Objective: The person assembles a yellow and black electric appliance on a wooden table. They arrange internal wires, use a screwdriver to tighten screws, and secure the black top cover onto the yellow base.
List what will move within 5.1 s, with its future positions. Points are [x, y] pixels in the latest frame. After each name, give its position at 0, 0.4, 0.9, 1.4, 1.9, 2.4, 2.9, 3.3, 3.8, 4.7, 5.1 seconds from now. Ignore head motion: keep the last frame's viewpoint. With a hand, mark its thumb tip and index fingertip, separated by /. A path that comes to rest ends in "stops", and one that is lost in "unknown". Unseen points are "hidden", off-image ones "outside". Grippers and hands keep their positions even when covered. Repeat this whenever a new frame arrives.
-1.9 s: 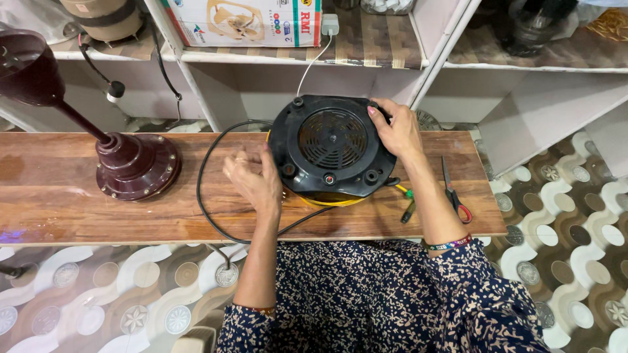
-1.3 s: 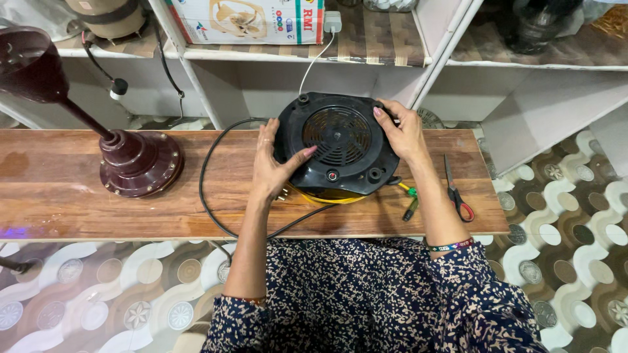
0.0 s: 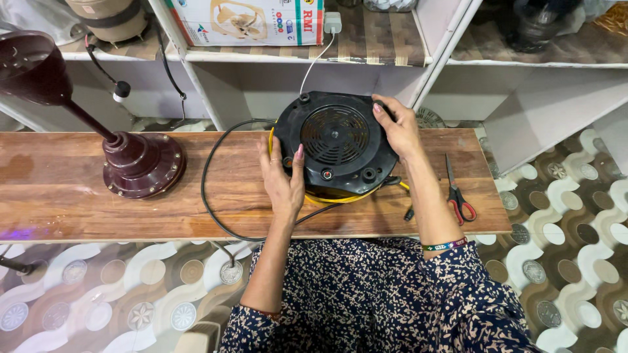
left hand: [301, 152]/[274, 137] [306, 158]/[287, 147] [298, 161]/[288, 160] [292, 164]/[279, 161] [288, 159]/[277, 158] [289, 158]/[279, 158] [288, 158]/[278, 158] [288, 156]/[277, 154] [291, 165]/[277, 162] [286, 161]/[275, 150] [290, 143]/[282, 135]
right hand: [374, 108]/[372, 99] [383, 109]/[378, 105] [378, 111]/[377, 104] [371, 104]/[371, 98] [372, 114]/[373, 110] [409, 145]/[385, 139] [374, 194]/[384, 188] [395, 178]/[396, 175] [409, 177]/[402, 151] [387, 143]/[401, 125] [392, 164]/[407, 152]

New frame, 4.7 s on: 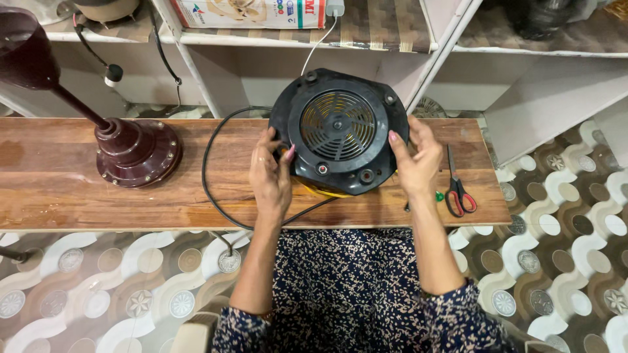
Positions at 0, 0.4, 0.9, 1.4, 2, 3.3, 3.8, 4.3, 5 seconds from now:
black vented appliance cover: [338, 130] [343, 130] [342, 130] [342, 127] [346, 124] [348, 119] [340, 125] stops
left hand: [287, 151]/[276, 140] [291, 132]/[283, 123] [292, 125]/[280, 115] [287, 118]/[280, 112] [250, 116]/[268, 110] [283, 87]/[291, 81] [274, 117]/[272, 109] [278, 110]/[274, 101] [275, 114]/[273, 104]
right hand: [391, 133]/[406, 115] [396, 156]/[411, 143] [411, 139]/[416, 134] [393, 131]/[403, 113] [403, 110]/[403, 93] [368, 158]/[379, 110] [367, 140]/[374, 106] [365, 139]/[377, 107] [407, 115]/[393, 113]

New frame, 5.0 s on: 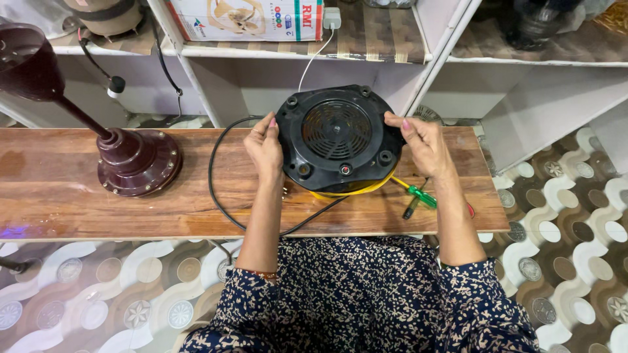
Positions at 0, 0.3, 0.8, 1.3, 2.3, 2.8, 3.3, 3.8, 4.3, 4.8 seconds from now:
black vented appliance cover: [338, 135] [339, 135] [339, 135] [338, 135] [343, 130] [342, 128] [347, 126] [345, 130] stops
left hand: [275, 122]/[273, 113] [278, 118]/[277, 110] [280, 120]/[279, 108] [280, 120]/[279, 105] [329, 151]/[286, 107] [311, 135]/[289, 100] [317, 123]/[293, 96] [317, 120]/[288, 103] [294, 129]/[280, 123] [305, 125]/[285, 118]
right hand: [403, 121]/[389, 119] [399, 128]/[389, 123] [403, 132]/[393, 126] [401, 137]/[391, 127] [396, 130]/[404, 115] [397, 156]/[406, 139] [401, 152]/[411, 140] [393, 121]/[415, 101] [389, 110]/[390, 98] [390, 114]/[401, 111]

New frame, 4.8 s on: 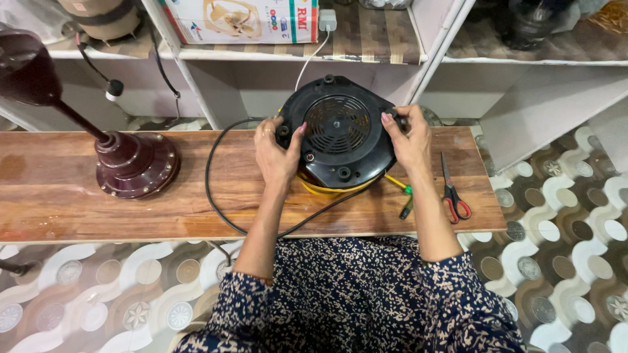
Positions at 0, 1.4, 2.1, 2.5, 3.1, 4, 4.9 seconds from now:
left hand: [300, 128]/[280, 121] [288, 149]/[275, 150] [286, 135]/[274, 134] [286, 134]/[275, 135] [286, 139]/[275, 139] [303, 127]/[278, 116] [304, 127]/[285, 118]
right hand: [384, 117]/[396, 113] [371, 101]/[370, 95] [382, 108]/[386, 103] [380, 112]/[385, 107] [376, 112]/[379, 106] [373, 113]/[376, 107] [361, 115]/[381, 105]

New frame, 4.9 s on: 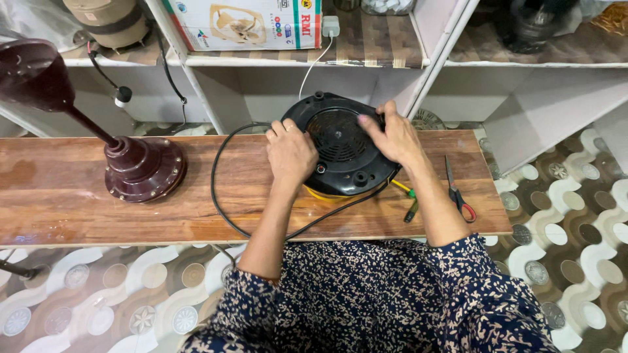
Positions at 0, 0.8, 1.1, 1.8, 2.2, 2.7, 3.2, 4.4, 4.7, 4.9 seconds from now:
left hand: [308, 133]/[288, 124] [341, 140]/[314, 100] [342, 138]/[314, 101] [340, 135]/[322, 103] [360, 139]/[339, 106] [365, 151]/[339, 106] stops
right hand: [364, 120]/[383, 110] [350, 150]/[376, 112] [350, 148]/[377, 109] [365, 147]/[384, 116] [363, 145]/[380, 114] [417, 136]/[405, 141] [426, 181]/[431, 178] [420, 182]/[427, 176] [415, 179]/[421, 173] [417, 177]/[420, 173]

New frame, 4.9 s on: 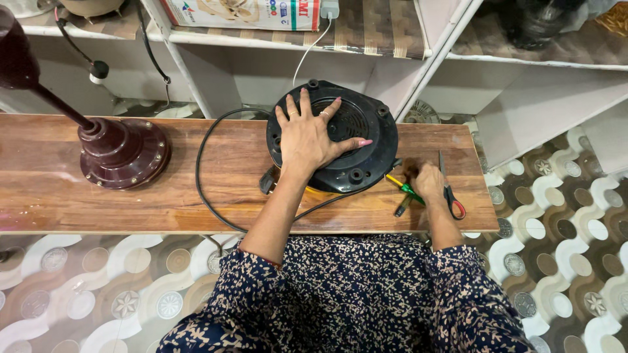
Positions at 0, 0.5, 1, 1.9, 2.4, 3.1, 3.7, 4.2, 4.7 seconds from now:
small screw: [413, 174] [374, 157] [369, 167] stops
right hand: [409, 172]/[413, 167] [379, 162]/[380, 154] [370, 169]/[372, 165] [369, 172]/[369, 169] [368, 175]/[368, 170] [370, 171]/[374, 165] [374, 170]/[379, 164] [373, 170]/[377, 165] [372, 172]/[375, 167]

